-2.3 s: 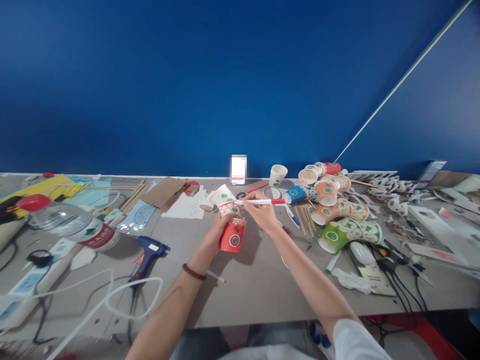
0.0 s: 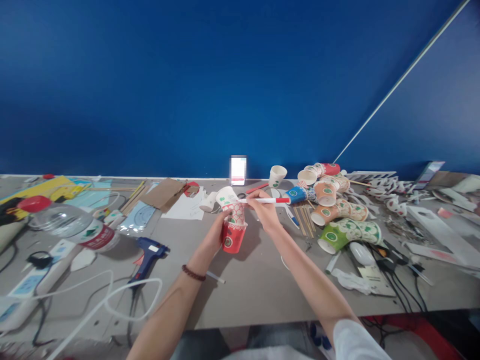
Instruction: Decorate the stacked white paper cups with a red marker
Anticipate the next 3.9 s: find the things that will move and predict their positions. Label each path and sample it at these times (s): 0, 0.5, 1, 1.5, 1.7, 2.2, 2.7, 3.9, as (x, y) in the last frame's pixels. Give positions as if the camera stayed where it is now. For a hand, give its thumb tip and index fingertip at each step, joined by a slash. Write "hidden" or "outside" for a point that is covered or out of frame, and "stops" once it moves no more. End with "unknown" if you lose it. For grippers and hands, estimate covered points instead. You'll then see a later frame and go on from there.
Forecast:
red and white marker: (266, 201) (261, 203) (256, 205) (259, 203) (261, 202) stops
right hand: (246, 198)/(249, 201) (244, 203)/(244, 204) (239, 206)/(239, 205) (242, 204)/(242, 205) (244, 203)/(245, 204) stops

